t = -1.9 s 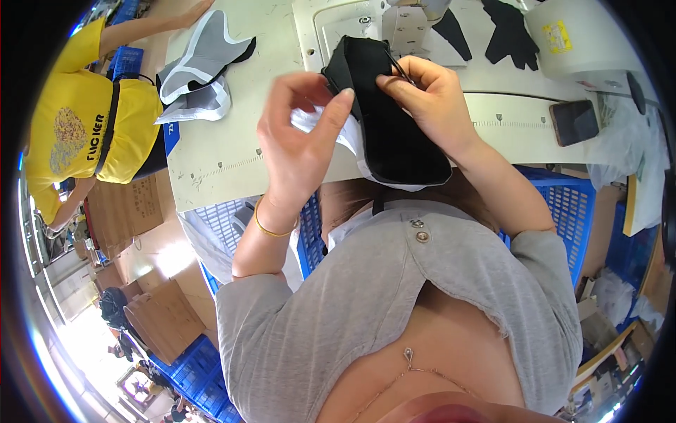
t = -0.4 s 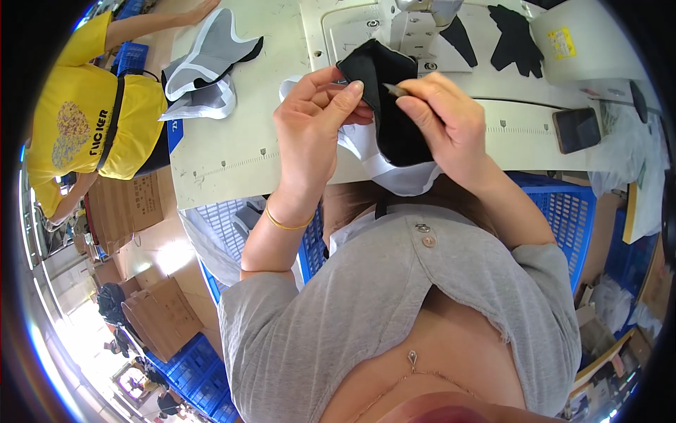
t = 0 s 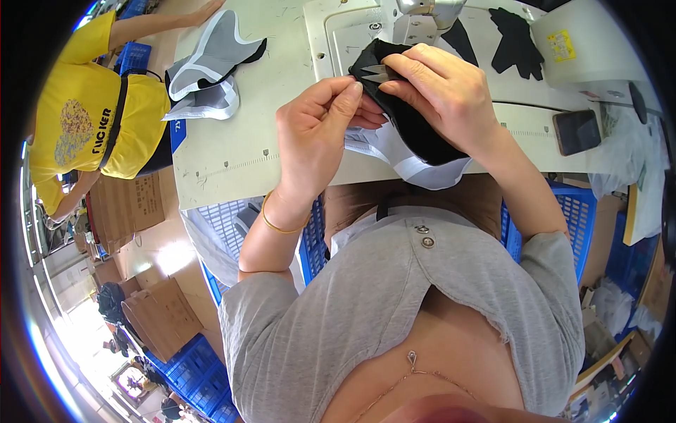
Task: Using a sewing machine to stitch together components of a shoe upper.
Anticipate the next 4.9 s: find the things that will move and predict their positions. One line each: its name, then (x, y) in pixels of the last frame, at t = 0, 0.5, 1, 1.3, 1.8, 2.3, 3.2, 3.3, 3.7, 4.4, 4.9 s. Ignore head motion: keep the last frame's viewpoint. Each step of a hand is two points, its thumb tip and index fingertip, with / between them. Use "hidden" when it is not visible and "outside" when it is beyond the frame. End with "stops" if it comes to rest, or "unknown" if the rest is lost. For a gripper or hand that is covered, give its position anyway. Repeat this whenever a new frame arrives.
grey and white shoe upper with black lining: (407, 129) (410, 131) (413, 142) (411, 143) (404, 147) (395, 139) (388, 143) (339, 150) (251, 236) hidden hidden
grey and white shoe upper with black lining: (214, 55) (214, 55) (214, 55) (214, 55) (214, 55) (214, 55) (214, 55) (214, 54) (210, 52) (205, 50) (342, 57)
small metal thread snips: (380, 74) (383, 78) (396, 83) (393, 83) (403, 67) (406, 82) (426, 103) (429, 105) (374, 112) (409, 127) (390, 83)
left hand: (356, 85)/(371, 91) (363, 88)/(378, 96) (370, 92)/(376, 96) (375, 97)/(374, 95) (374, 96)/(378, 102) (352, 87)/(363, 96) (323, 122)/(335, 125) (252, 157)/(265, 154) (224, 259)/(221, 260) (237, 59)/(240, 48) (340, 85)/(338, 72)
right hand: (386, 87)/(395, 65) (389, 91)/(395, 70) (386, 94)/(394, 74) (399, 96)/(396, 77) (393, 83)/(390, 80) (398, 99)/(405, 83) (392, 91)/(384, 96) (417, 83)/(395, 85) (371, 126)/(361, 119) (391, 131)/(385, 135) (368, 88)/(366, 60)

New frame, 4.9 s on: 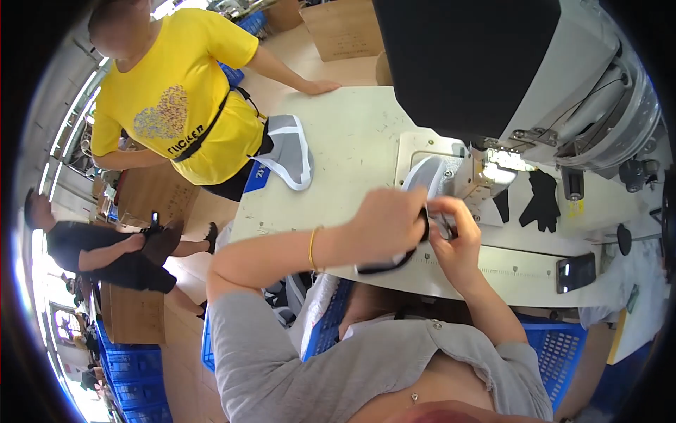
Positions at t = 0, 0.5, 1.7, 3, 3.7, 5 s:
grey and white shoe upper with black lining: (420, 196) (418, 276) (429, 294) (434, 293) (431, 285) (430, 226)
small metal thread snips: (446, 225) (456, 241) (542, 192) (467, 262) (469, 262) (506, 202)
black notched fabric piece: hidden hidden (528, 205) (436, 260) (434, 252) (449, 180)
left hand: (414, 216)/(415, 206) (413, 233)/(414, 231) (429, 241)/(418, 256) (430, 237)/(430, 239) (429, 230)/(430, 231) (461, 151)/(461, 145)
right hand: (430, 224)/(436, 205) (442, 250)/(444, 232) (543, 197)/(549, 196) (452, 263)/(457, 259) (454, 256)/(455, 253) (487, 193)/(481, 210)

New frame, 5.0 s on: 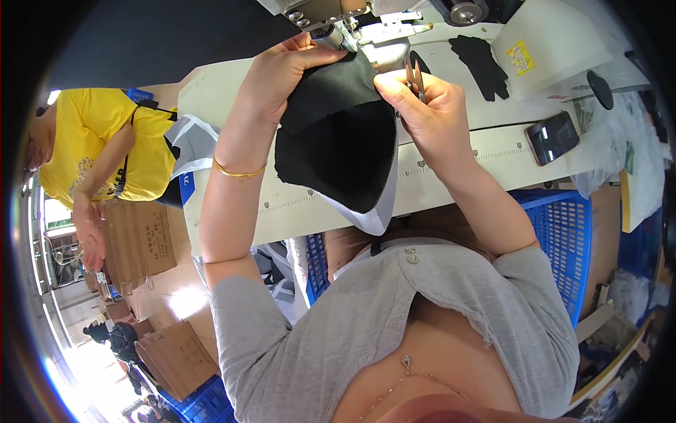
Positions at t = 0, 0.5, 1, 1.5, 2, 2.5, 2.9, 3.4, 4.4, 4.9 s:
grey and white shoe upper with black lining: (340, 148) (338, 143) (350, 149) (363, 161) (357, 159) (354, 146) (355, 136) (353, 124) (337, 192) (352, 203)
small metal thread snips: (416, 82) (412, 85) (407, 85) (413, 109) (411, 118) (401, 91) (405, 82) (402, 76) (434, 141) (374, 179)
black notched fabric piece: (333, 90) (334, 89) (345, 83) (342, 68) (338, 65) hidden hidden hidden (390, 162) (396, 178)
left hand: (335, 52)/(334, 45) (338, 51)/(339, 40) (325, 97)/(319, 76) (349, 119)/(365, 91) (351, 125)/(362, 90) (343, 101)/(352, 71) (344, 96)/(351, 72) (340, 84)/(345, 62) (316, 175)/(319, 143) (354, 209)/(373, 180)
right hand: (383, 82)/(389, 104) (380, 87)/(386, 103) (377, 87)/(388, 107) (389, 124)/(375, 115) (382, 130)/(367, 117) (375, 105)/(365, 106) (376, 92)/(365, 93) (373, 81)/(373, 94) (407, 152)/(402, 134) (364, 184)/(366, 168)

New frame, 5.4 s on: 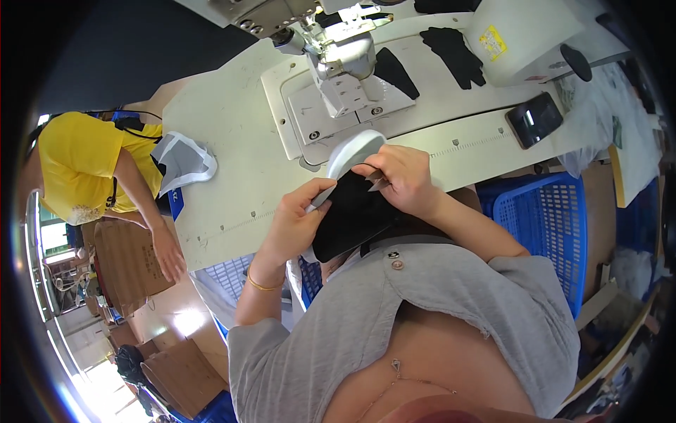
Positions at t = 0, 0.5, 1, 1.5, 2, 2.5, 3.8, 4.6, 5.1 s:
grey and white shoe upper with black lining: (349, 203) (352, 185) (348, 178) (343, 182) (331, 182) (336, 204) (315, 171) (280, 110) (283, 109)
small metal thread snips: (378, 180) (386, 51) (429, 59) (421, 71) (389, 147) (344, 153) (378, 121) (371, 74) (374, 75)
black notched fabric piece: (382, 190) (389, 206) (393, 192) (390, 189) (391, 194) (393, 200) (343, 214) (260, 160) (259, 156)
black tapered fabric piece: (394, 72) (394, 75) (400, 98) (402, 94) (363, 186) (350, 197) (322, 157) (297, 77) (302, 80)
left hand: (331, 202)/(337, 187) (320, 162)/(318, 160) (315, 157)/(315, 155) (309, 156)/(309, 161) (307, 159)/(306, 159) (304, 159)/(319, 164) (292, 140)/(292, 131) (272, 53)/(272, 33) (249, 48)/(246, 26)
right hand: (358, 170)/(372, 164) (383, 60)/(375, 49) (412, 66)/(416, 55) (410, 79)/(419, 66) (361, 187)/(357, 165) (336, 180)/(337, 173) (349, 139)/(354, 131) (331, 88)/(337, 90) (333, 92)/(340, 94)

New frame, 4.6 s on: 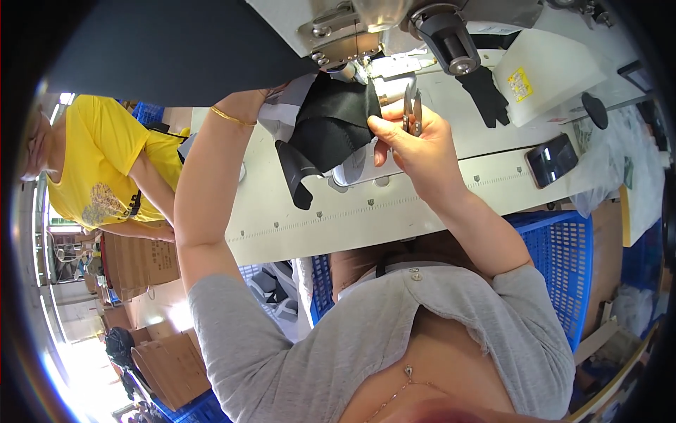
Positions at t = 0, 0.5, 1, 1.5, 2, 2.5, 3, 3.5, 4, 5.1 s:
grey and white shoe upper with black lining: (320, 132) (322, 131) (329, 134) (314, 104) (317, 105) (325, 105) (325, 105) (325, 99) (330, 110) (323, 116)
small metal thread snips: (412, 112) (414, 114) (415, 130) (416, 125) (408, 136) (407, 139) (404, 141) (392, 126) (397, 120) (337, 173)
black tapered fabric piece: (340, 103) (343, 106) (342, 112) (348, 91) (350, 97) (348, 98) (346, 99) (337, 86) (323, 80) (340, 101)
left hand: (317, 74)/(317, 53) (291, 63)/(291, 41) (274, 87)/(266, 80) (363, 142)/(368, 113) (361, 144)/(373, 117) (361, 143)/(369, 120) (362, 148)/(373, 124) (352, 134)/(364, 109) (355, 129)/(362, 99) (323, 71)/(324, 62)
right hand: (374, 121)/(378, 123) (376, 125)/(381, 128) (379, 120)/(385, 121) (384, 132)/(378, 126) (380, 134)/(373, 133) (380, 138)/(369, 133) (376, 143)/(366, 141) (370, 134)/(357, 130) (375, 134)/(356, 113) (346, 174)/(333, 155)

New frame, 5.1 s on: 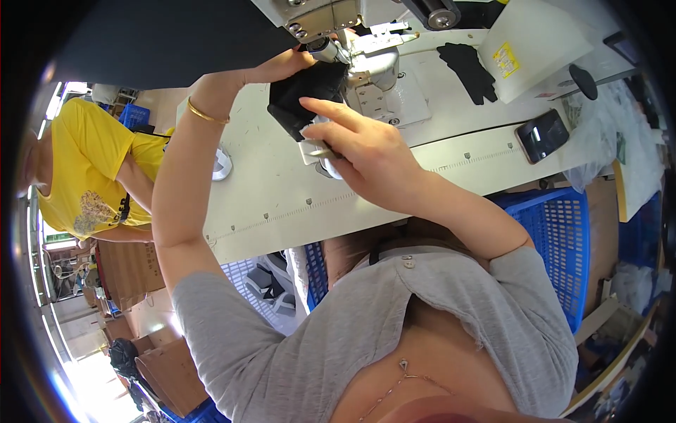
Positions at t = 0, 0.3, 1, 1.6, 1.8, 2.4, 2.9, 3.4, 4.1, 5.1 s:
grey and white shoe upper with black lining: (306, 100) (264, 137) (363, 194) (359, 199) (357, 198) (379, 191) (380, 194) (374, 206) (380, 208) (380, 206)
small metal thread snips: (322, 153) (344, 132) (383, 143) (387, 134) (382, 134) (407, 184) (422, 144) (394, 164) stops
black notched fabric piece: hidden hidden hidden hidden hidden (357, 208) (350, 200) (336, 193) (348, 188) (351, 198)
black tapered fabric piece: (322, 85) (303, 127) (372, 179) (344, 125) (345, 129) (357, 142) (370, 139) (380, 141) stops
left hand: (304, 56)/(304, 47) (279, 95)/(267, 88) (342, 182)/(356, 144) (345, 156)/(344, 148) (347, 153)/(346, 146) (343, 164)/(353, 162) (340, 174)/(338, 170) (353, 172)/(353, 163) (356, 170)/(354, 164) (347, 164)/(346, 157)
right hand: (332, 154)/(316, 135) (333, 139)/(330, 124) (373, 168)/(373, 151) (365, 146)/(370, 152) (359, 155)/(363, 170) (388, 181)/(373, 184) (394, 152)/(384, 131) (385, 172)/(377, 156) (379, 177)/(381, 162) (376, 180)/(374, 165)

